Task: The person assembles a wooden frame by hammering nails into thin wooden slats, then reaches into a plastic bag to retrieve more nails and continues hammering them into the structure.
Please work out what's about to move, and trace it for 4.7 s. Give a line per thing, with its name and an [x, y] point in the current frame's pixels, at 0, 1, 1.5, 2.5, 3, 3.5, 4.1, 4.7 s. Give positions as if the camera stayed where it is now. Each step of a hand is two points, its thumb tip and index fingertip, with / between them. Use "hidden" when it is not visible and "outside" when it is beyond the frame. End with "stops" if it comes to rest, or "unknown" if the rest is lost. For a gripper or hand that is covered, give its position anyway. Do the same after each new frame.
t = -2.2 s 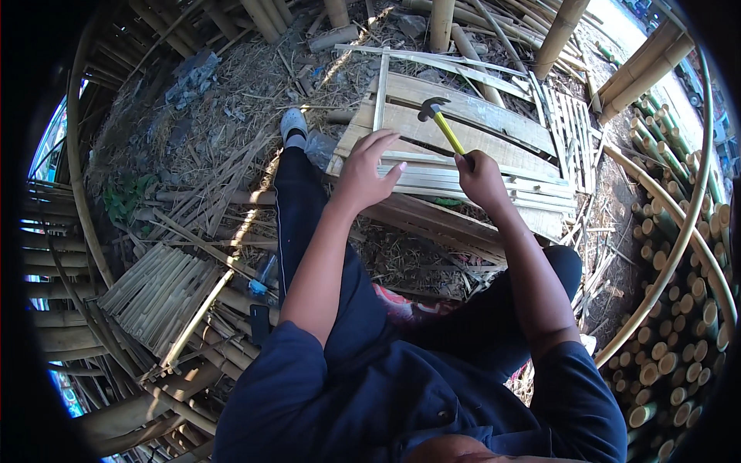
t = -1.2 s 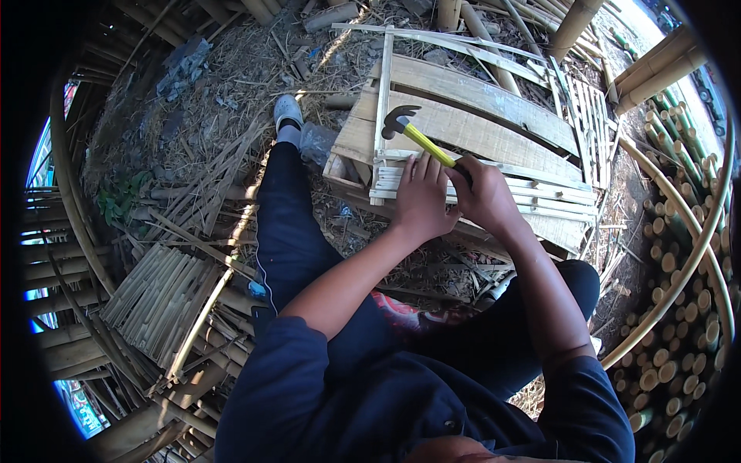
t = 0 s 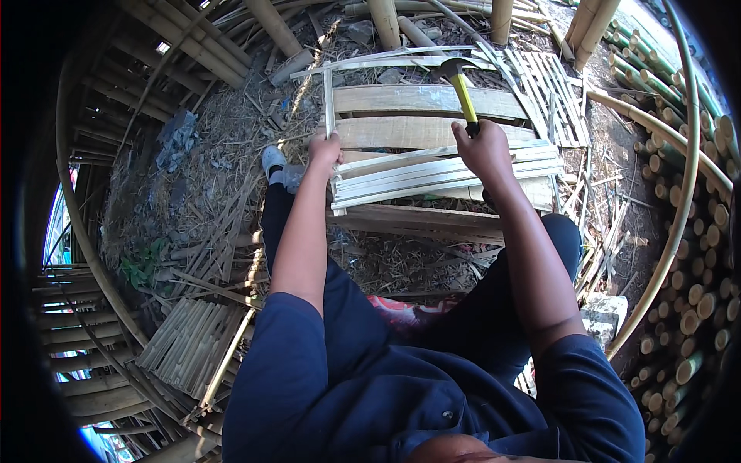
claw hammer with yellow handle: [467, 104] [470, 100] [482, 117] [462, 110] [453, 113] [432, 116] stops
left hand: [340, 132]/[342, 140] [311, 142]/[327, 144] [324, 142]/[336, 146] [335, 172]/[338, 164] [337, 172]/[337, 161] [418, 171]/[401, 150] [413, 171]/[409, 152] [414, 171]/[413, 159]
right hand: [456, 127]/[471, 138] [455, 120]/[474, 139] [467, 137]/[482, 151] [448, 132]/[466, 144] [438, 134]/[461, 149] [434, 131]/[454, 151] [425, 135]/[444, 153] [427, 133]/[446, 152]

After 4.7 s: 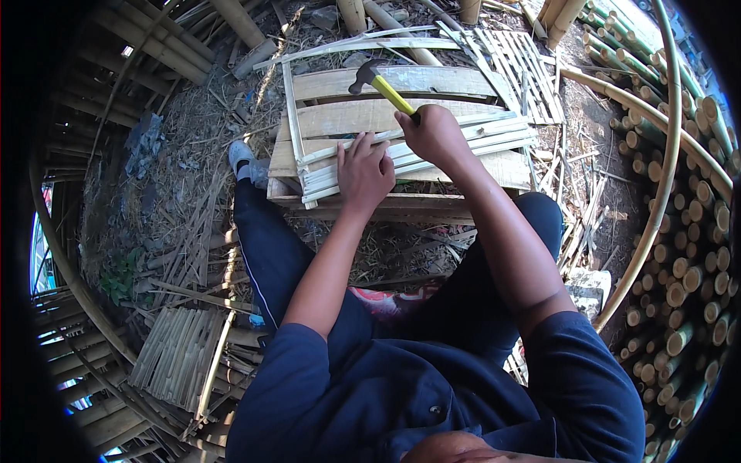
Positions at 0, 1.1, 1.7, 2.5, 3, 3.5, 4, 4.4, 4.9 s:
claw hammer with yellow handle: [396, 100] [396, 98] [397, 99] [394, 99] [395, 100] [394, 99] [373, 114] [367, 122] [368, 121]
left hand: [385, 155]/[384, 143] [381, 142]/[379, 132] [382, 142]/[376, 133] [370, 142]/[367, 134] [373, 141]/[369, 135] [374, 142]/[372, 138] [384, 156]/[372, 135] [383, 157]/[368, 135] [382, 158]/[375, 139]
right hand: [397, 115]/[418, 133] [396, 115]/[418, 135] [399, 116]/[418, 134] [396, 116]/[418, 133] [397, 117]/[416, 135] [395, 115]/[417, 134] [385, 130]/[403, 140] [383, 139]/[400, 145] [383, 136]/[400, 144]

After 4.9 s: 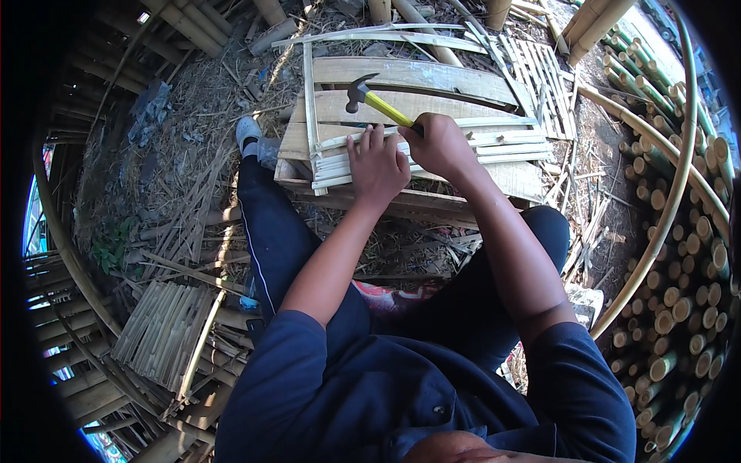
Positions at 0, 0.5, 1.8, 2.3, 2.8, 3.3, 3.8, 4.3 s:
claw hammer with yellow handle: [390, 112] [393, 110] [393, 110] [392, 111] [391, 115] [358, 140] [369, 105] [348, 110]
partly slatted wooden frame: [409, 148] [409, 148] [411, 148] [411, 148] [409, 148] [442, 143] [416, 149] [412, 146]
right hand: [404, 130]/[420, 141] [404, 129]/[419, 139] [405, 131]/[419, 138] [406, 132]/[420, 139] [404, 134]/[419, 141] [381, 154]/[372, 135] [387, 114]/[409, 110] [353, 118]/[385, 113]

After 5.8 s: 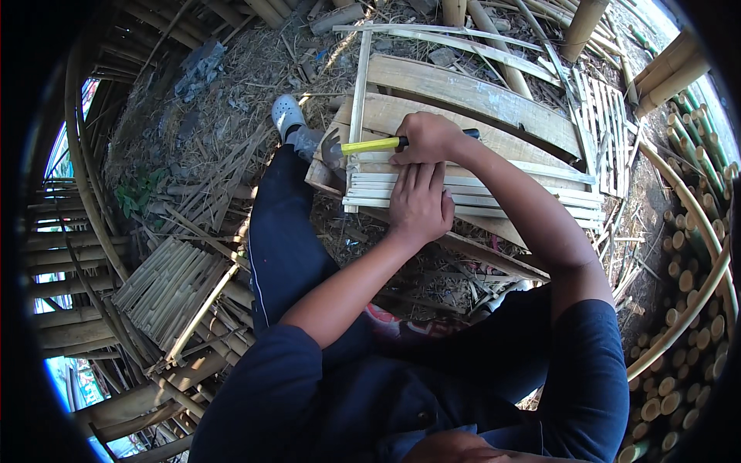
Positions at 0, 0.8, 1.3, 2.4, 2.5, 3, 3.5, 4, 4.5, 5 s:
claw hammer with yellow handle: [373, 146] [373, 146] [394, 135] [392, 118] [391, 131] [397, 120] [399, 128] [398, 131] [403, 116] [397, 123]
right hand: [402, 163]/[408, 149] [394, 164]/[405, 151] [397, 140]/[429, 147] [403, 117]/[434, 127] [400, 124]/[433, 132] [404, 120]/[432, 134] [409, 124]/[440, 132] [408, 126]/[441, 132] [409, 117]/[436, 127] [408, 120]/[436, 124]

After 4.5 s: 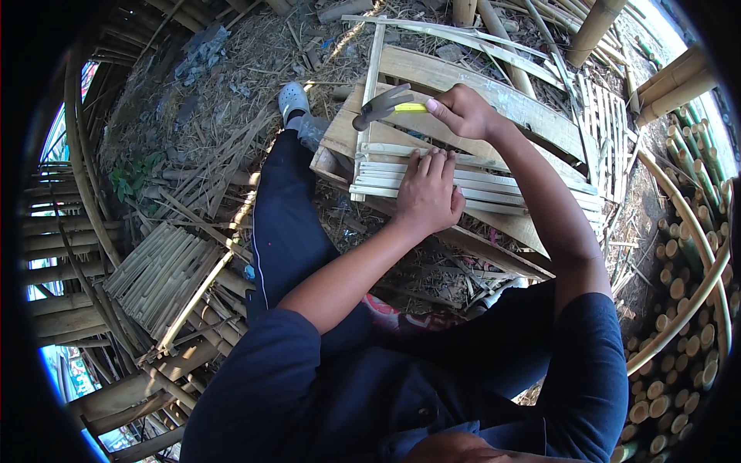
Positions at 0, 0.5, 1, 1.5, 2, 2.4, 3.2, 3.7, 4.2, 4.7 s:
claw hammer with yellow handle: [413, 108] [406, 114] [430, 34] [612, 152] [610, 195] [627, 192] [699, 134] hidden outside [516, 40]
partly slatted wooden frame: [469, 177] [468, 177] [475, 175] [481, 172] [482, 170] [501, 167] [522, 161] [572, 162] [540, 133] [512, 151]
left hand: [455, 188]/[447, 153] [455, 188]/[450, 154] [457, 186]/[452, 152] [375, 103]/[362, 98] [383, 118]/[363, 109] [390, 115]/[383, 112] [357, 142]/[360, 135] [399, 226]/[407, 222] [434, 268]/[427, 263] [431, 262]/[425, 259]
right hand: [420, 109]/[445, 121] [418, 112]/[445, 118] [445, 40]/[482, 80] [582, 164]/[590, 190] [586, 182]/[588, 205] [600, 181]/[600, 199] [662, 130]/[668, 148] unknown

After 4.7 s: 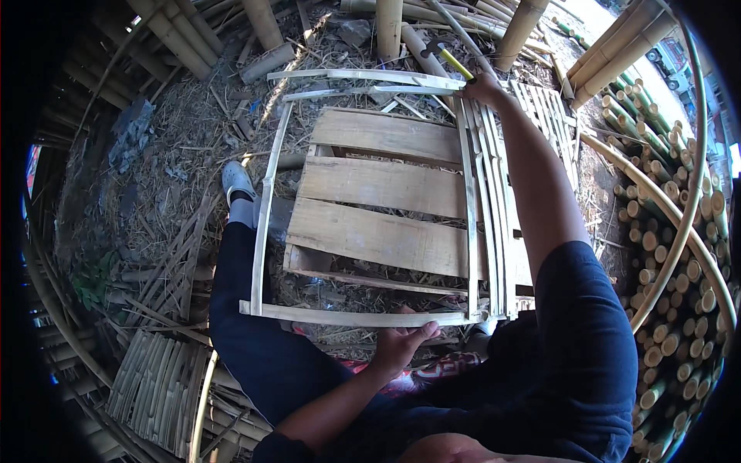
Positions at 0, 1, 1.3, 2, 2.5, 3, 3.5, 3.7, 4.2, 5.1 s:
claw hammer with yellow handle: [457, 66] [487, 222] [492, 214] [493, 222] [488, 224] [508, 211] [537, 193] [552, 192] [542, 202] [592, 242]
partly slatted wooden frame: [480, 191] [488, 184] [494, 190] [489, 192] [486, 180] [499, 193] [519, 187] [536, 190] stops
left hand: [433, 325]/[425, 322] [439, 294]/[434, 286] [434, 292]/[431, 279] [422, 336]/[406, 343] [287, 238]/[300, 241] [270, 252]/[288, 264] [294, 261]/[309, 269] [314, 268]/[324, 274] [344, 288]/[337, 289] [526, 274]/[538, 266]
right hand: [451, 93]/[466, 86] [469, 264]/[504, 254] [475, 250]/[507, 245] [477, 258]/[501, 255] [475, 259]/[505, 250] [490, 249]/[509, 253] [519, 232]/[532, 231] [535, 228]/[547, 229] [525, 241]/[546, 235] [578, 255]/[581, 281]

